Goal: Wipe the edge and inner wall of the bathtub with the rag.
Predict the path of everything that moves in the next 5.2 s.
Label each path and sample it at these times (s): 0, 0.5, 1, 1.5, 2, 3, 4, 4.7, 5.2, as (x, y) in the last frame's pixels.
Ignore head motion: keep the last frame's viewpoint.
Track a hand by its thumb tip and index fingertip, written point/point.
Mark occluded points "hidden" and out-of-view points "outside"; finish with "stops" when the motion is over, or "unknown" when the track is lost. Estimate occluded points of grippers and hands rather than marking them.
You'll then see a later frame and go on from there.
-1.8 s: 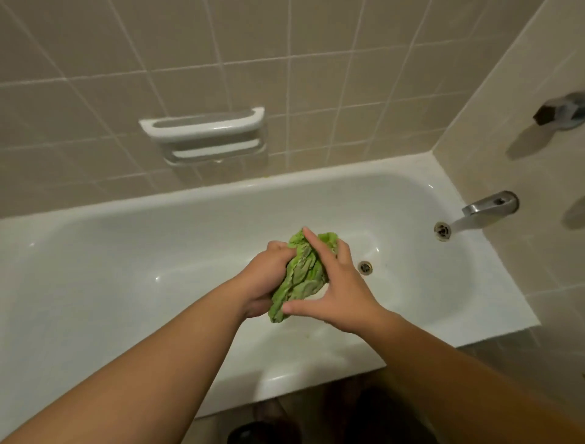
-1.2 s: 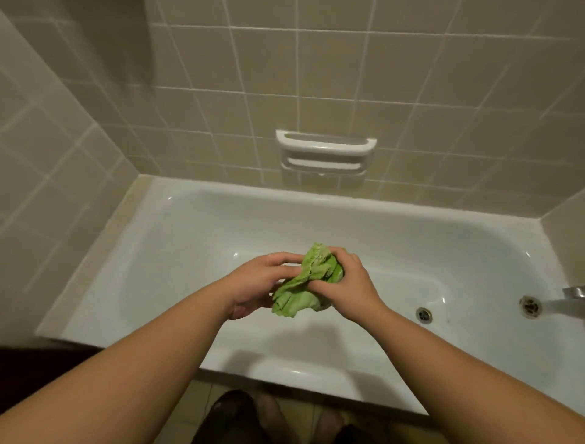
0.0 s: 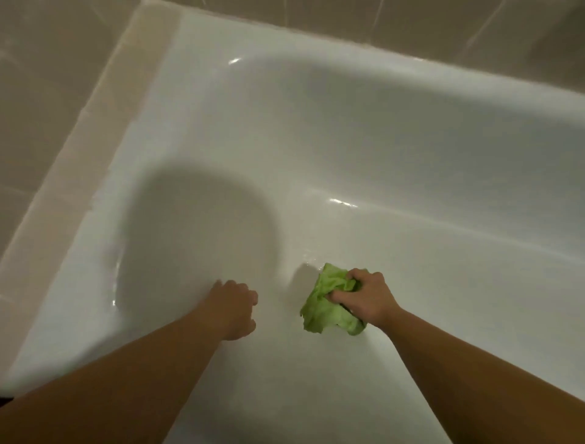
green cleaning rag: (331, 300) (291, 296) (309, 251) (340, 218) (356, 226) (361, 313) (393, 246) (400, 238) (370, 245)
left hand: (255, 318)/(256, 301) (274, 292)/(280, 257) (287, 293)/(286, 245) (295, 300)/(297, 254) (306, 314)/(307, 264) (343, 329)/(334, 275) (353, 329)/(343, 275) (361, 329)/(348, 272) (363, 327)/(351, 271)
right hand: (328, 298)/(338, 290) (288, 303)/(285, 280) (306, 257)/(307, 231) (335, 224)/(343, 201) (348, 236)/(356, 210) (365, 325)/(356, 299) (388, 251)/(393, 236) (396, 243)/(399, 228) (364, 255)/(366, 233)

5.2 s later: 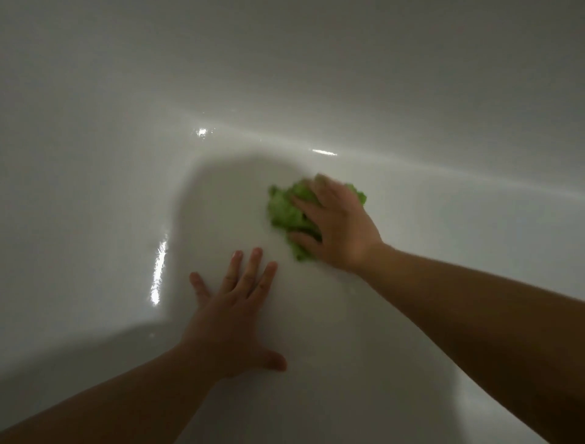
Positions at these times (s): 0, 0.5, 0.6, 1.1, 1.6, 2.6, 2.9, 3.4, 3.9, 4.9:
green cleaning rag: (302, 212) (353, 235) (348, 319) (400, 217) (447, 204) (454, 357) (481, 240) (499, 393) (511, 246) (518, 241)
left hand: (289, 365)/(269, 261) (315, 364)/(273, 258) (318, 366)/(274, 265) (333, 362)/(297, 260) (358, 364)/(334, 274) (416, 375)/(386, 291) (435, 383)/(403, 298) (465, 402)/(428, 315) (475, 391)/(446, 304) (502, 396)/(474, 327)
right hand: (292, 231)/(296, 193) (350, 249)/(343, 218) (352, 337)/(332, 302) (397, 235)/(393, 199) (439, 213)/(438, 177) (458, 372)/(434, 334) (483, 254)/(468, 217) (515, 418)/(474, 380) (513, 262)/(505, 229) (516, 255)/(517, 220)

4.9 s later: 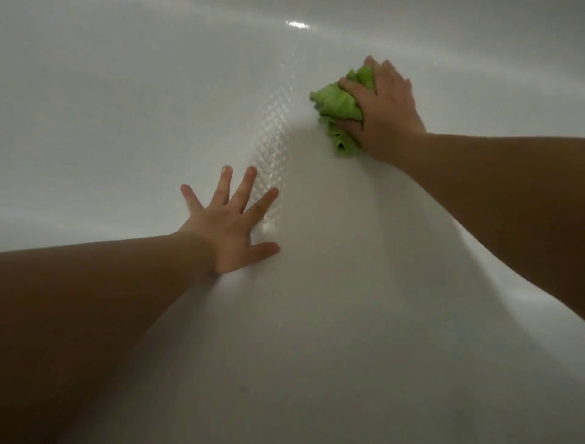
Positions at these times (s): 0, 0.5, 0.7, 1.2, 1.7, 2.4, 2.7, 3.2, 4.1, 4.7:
green cleaning rag: (344, 107) (367, 79) (347, 154) (408, 91) (420, 133) (465, 120) (434, 201) (515, 99) (513, 133) (537, 222)
left hand: (280, 244)/(273, 188) (299, 231)/(279, 168) (300, 224)/(280, 165) (310, 218)/(287, 161) (344, 220)/(323, 160) (366, 229)/(347, 172) (378, 227)/(355, 175) (400, 218)/(384, 159) (417, 210)/(403, 156) (415, 238)/(397, 187)
right hand: (338, 121)/(345, 84) (364, 92)/(367, 49) (347, 171)/(341, 129) (406, 106)/(414, 61) (421, 143)/(418, 104) (462, 134)/(468, 87) (434, 213)/(428, 174) (504, 110)/(532, 66) (517, 142)/(542, 105) (548, 228)/(554, 190)

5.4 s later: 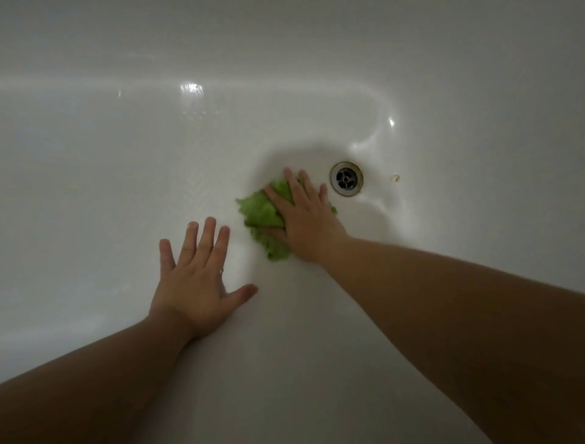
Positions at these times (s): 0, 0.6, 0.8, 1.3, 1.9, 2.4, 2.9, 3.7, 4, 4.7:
green cleaning rag: (271, 214) (323, 211) (305, 170) (328, 236) hidden hidden hidden hidden hidden hidden
left hand: (254, 280)/(222, 224) (255, 253)/(233, 207) (256, 250)/(234, 206) (245, 276)/(238, 227) unknown
right hand: (262, 226)/(269, 185) (318, 217)/(329, 185) (304, 177)/(312, 142) (344, 227)/(350, 229) unknown

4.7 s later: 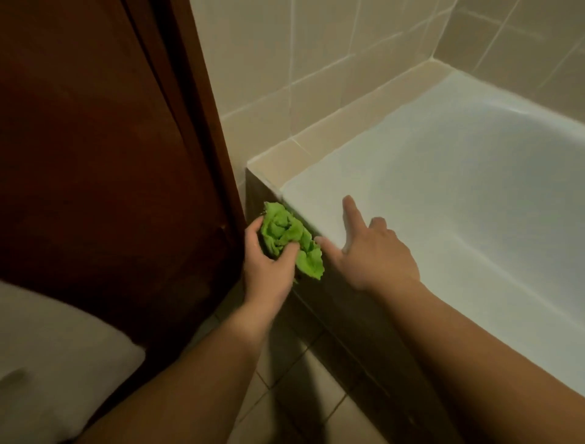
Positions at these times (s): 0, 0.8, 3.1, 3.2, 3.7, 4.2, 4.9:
green cleaning rag: (290, 239) (269, 231) (293, 288) (294, 281) (303, 259) (333, 276) (330, 271)
left hand: (295, 246)/(268, 219) (269, 226)/(263, 222) (281, 277)/(285, 283) (272, 302)/(273, 295) (306, 250)/(288, 244) (346, 271)/(337, 267) (333, 267)/(322, 260)
right hand: (318, 235)/(348, 195) (319, 234)/(352, 190) (318, 238)/(340, 186) (318, 239)/(340, 191) (345, 266)/(369, 220) (385, 291)/(406, 284) (406, 310)/(430, 303)

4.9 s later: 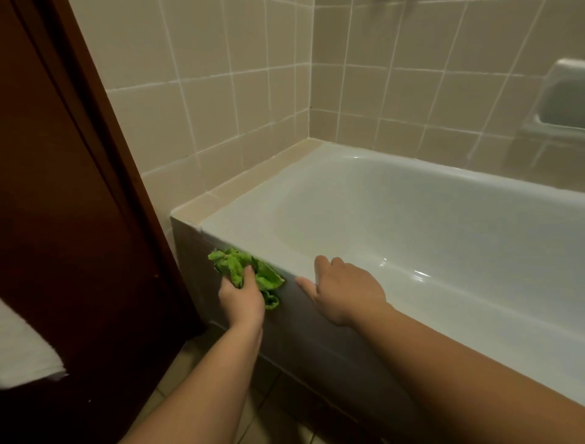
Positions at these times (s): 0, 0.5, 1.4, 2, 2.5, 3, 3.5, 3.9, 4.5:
green cleaning rag: (248, 274) (247, 284) (249, 305) (246, 324) (253, 340) (271, 338) (280, 311) (314, 306) (299, 311)
left hand: (247, 267)/(241, 268) (242, 280)/(236, 280) (244, 306)/(229, 303) (246, 325)/(235, 326) (249, 341)/(243, 340) (264, 332)/(257, 330) (279, 308)/(276, 306) (316, 303)/(305, 296) (301, 311)/(286, 296)
right hand: (301, 276)/(324, 274) (299, 276)/(322, 275) (278, 274)/(302, 265) (267, 270)/(291, 258) (266, 267)/(287, 254) (269, 268)/(288, 255) (302, 275)/(317, 263) (333, 286)/(341, 265) (343, 299)/(374, 298)

